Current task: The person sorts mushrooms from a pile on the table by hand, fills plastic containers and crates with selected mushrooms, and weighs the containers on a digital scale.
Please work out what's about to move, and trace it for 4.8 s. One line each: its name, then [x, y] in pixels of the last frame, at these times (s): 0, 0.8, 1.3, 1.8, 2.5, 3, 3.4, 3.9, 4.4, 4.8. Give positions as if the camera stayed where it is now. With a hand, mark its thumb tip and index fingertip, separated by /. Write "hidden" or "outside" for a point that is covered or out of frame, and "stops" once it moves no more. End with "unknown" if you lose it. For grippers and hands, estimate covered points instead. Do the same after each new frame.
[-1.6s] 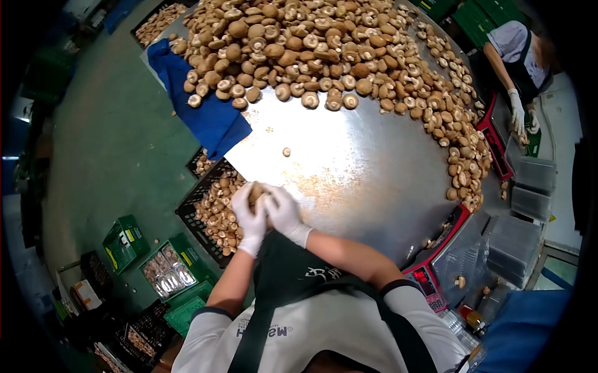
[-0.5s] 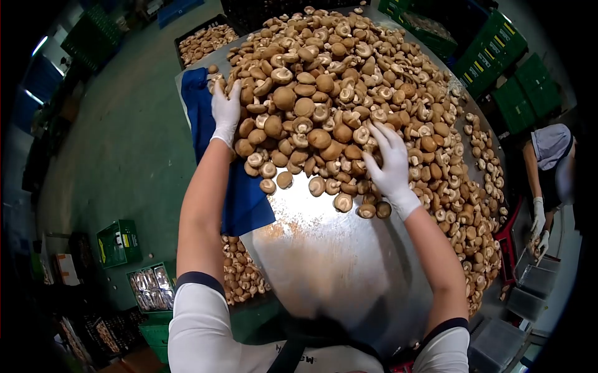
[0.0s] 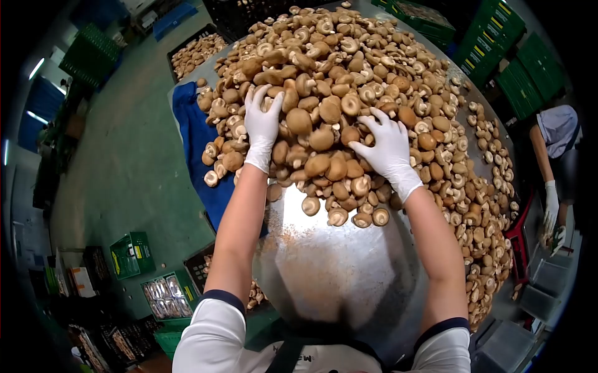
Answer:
handful of brown mushrooms: hidden hidden hidden hidden hidden [320, 268] [265, 289] [258, 310] [221, 294] hidden
left hand: [283, 96]/[272, 86] [354, 161]/[334, 124] [324, 265]/[309, 238] [330, 255]/[312, 228] [331, 254]/[311, 227] [300, 281]/[289, 249] [248, 280]/[257, 263] [230, 292]/[254, 279] [225, 296]/[218, 289] [233, 303]/[246, 300]
right hand: [355, 144]/[364, 120] [431, 230]/[440, 205] [385, 216]/[389, 193] [372, 206]/[378, 190] [363, 201]/[360, 183] [316, 281]/[318, 261] [351, 184]/[347, 170] [259, 312]/[254, 292] [395, 219]/[402, 208] [295, 352]/[292, 338]

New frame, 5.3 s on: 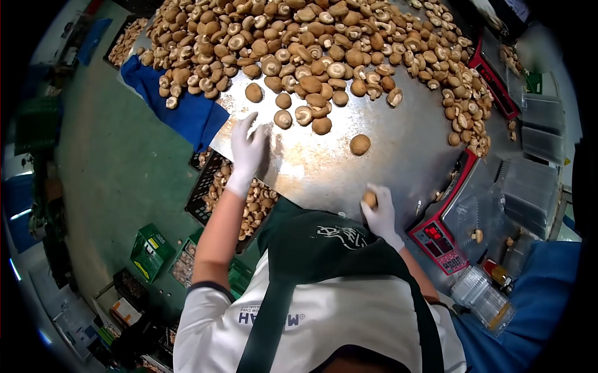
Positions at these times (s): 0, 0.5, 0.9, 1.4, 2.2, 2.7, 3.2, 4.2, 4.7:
round brown mushroom: [360, 145] [376, 152] [384, 149] hidden hidden hidden hidden hidden hidden
handful of shiitake mushrooms: hidden hidden hidden hidden [316, 157] [316, 157] [297, 170] [338, 185] [351, 189]
left hand: [262, 127]/[255, 113] [289, 77]/[277, 74] [205, 184]/[203, 180] [310, 97]/[295, 73] [323, 184]/[329, 164] [313, 171]/[307, 141] [292, 153]/[298, 156] [326, 169]/[343, 163] [339, 175]/[351, 169]
right hand: [364, 203]/[370, 185] [369, 156]/[378, 137] [380, 154]/[385, 139] [311, 75]/[315, 60] [377, 190]/[384, 172] [366, 158]/[368, 141] [358, 165]/[363, 146] [387, 161]/[390, 150] [339, 199]/[343, 182]

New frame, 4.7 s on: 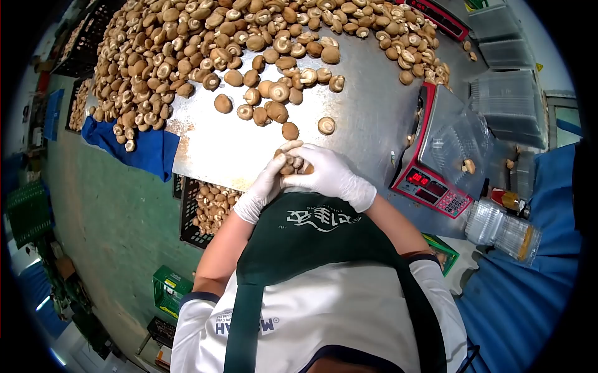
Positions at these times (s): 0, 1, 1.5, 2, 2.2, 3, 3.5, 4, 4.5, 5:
handful of shiitake mushrooms: [293, 162] [243, 193] [177, 211] [191, 166] [208, 135] hidden hidden hidden hidden hidden
bunch of large brown mushrooms: [223, 104] [223, 104] [223, 104] [223, 104] [223, 104] [210, 101] [205, 142] [227, 164] [224, 167] [241, 132]
bunch of brown mushrooms: hidden hidden hidden hidden hidden [255, 85] [243, 75] [246, 81] [231, 115] [301, 107]
left hand: [283, 153]/[299, 144] [252, 186]/[256, 167] [159, 204]/[172, 200] [195, 159]/[190, 149] [225, 128]/[212, 118] [217, 100]/[213, 99] [214, 137]/[209, 130] [234, 166]/[225, 159] [211, 162]/[218, 155] [222, 132]/[246, 113]
right hand: [288, 176]/[288, 158] [252, 189]/[229, 169] [290, 166]/[282, 144] [328, 99]/[324, 91] [282, 94]/[271, 76] [256, 95]/[247, 88] [234, 72]/[235, 65] [231, 75]/[231, 77] [205, 112]/[210, 112] [309, 83]/[281, 87]

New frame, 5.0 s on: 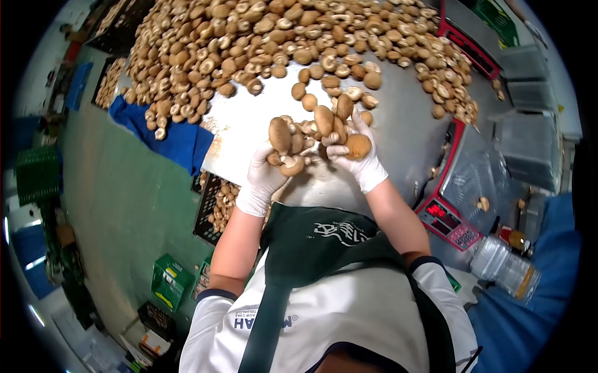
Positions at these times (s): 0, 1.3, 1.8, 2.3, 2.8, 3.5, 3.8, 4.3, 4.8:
bunch of large brown mushrooms: [287, 145] [487, 195] [491, 195] [259, 153] [238, 220] hidden hidden hidden hidden
bunch of brown mushrooms: [340, 128] [479, 233] [485, 216] [474, 195] stops
pair of white-stemmed mushrooms: hidden hidden hidden hidden hidden hidden hidden [308, 88] [295, 109]
left hand: [270, 142]/[293, 127] [481, 205]/[495, 191] [494, 198]/[500, 182] [249, 145]/[264, 134] [230, 218]/[236, 214] [210, 148]/[197, 139] [297, 89]/[287, 73] [311, 83]/[304, 66] [274, 100]/[289, 85]
right hand: [355, 108]/[329, 108] [499, 248]/[504, 227] [508, 225]/[509, 211] [512, 223]/[518, 212] [434, 179]/[430, 158] [347, 190]/[341, 181] [382, 90]/[385, 78] [399, 94]/[392, 86] [335, 85]/[336, 74]

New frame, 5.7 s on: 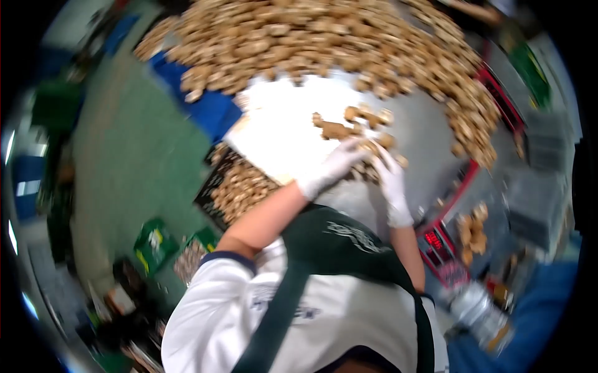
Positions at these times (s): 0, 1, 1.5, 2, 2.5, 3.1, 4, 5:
dark brown mushroom: [346, 154] [346, 154] [346, 154] [348, 148] [319, 152] hidden hidden hidden
pair of white-stemmed mushrooms: [366, 149] [273, 173] [306, 179] [324, 140] [296, 155] [185, 163] [187, 169] [206, 163]
left hand: [368, 155]/[371, 148] [262, 155]/[288, 147] [304, 176]/[312, 166] [327, 147]/[323, 119] [301, 164]/[290, 133] [177, 163]/[179, 157] [193, 170]/[176, 164] [192, 159]/[209, 160]
right hand: [374, 157]/[374, 145] [402, 175]/[399, 168] [346, 167]/[357, 149] [344, 156]/[352, 132] [316, 163]/[314, 133] [191, 150]/[190, 127] [388, 219]/[407, 201] [391, 186]/[392, 184]

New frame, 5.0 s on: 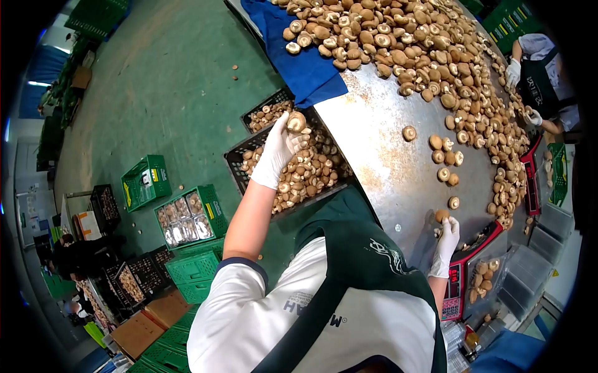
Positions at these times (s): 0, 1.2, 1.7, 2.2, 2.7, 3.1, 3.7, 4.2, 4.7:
pair of white-stemmed mushrooms: [295, 122] [415, 135] hidden hidden hidden hidden hidden hidden hidden
brown mushroom with white stem: hidden hidden [452, 117] [465, 123] [273, 110] [309, 110] [424, 160] [276, 107] hidden
left hand: [283, 111]/[299, 120] [419, 147]/[420, 118] [449, 127]/[451, 116] [468, 134]/[467, 115] [254, 111]/[272, 106] [291, 110]/[314, 109] [416, 144]/[424, 162] [263, 103]/[278, 107] [423, 70]/[419, 57]
right hand: [446, 218]/[446, 217] [456, 201]/[457, 197] [479, 143]/[474, 140] [466, 148]/[471, 139] [470, 166]/[475, 160] [471, 173]/[470, 168] [434, 178]/[437, 160] [437, 186]/[438, 173] [479, 163]/[480, 155]

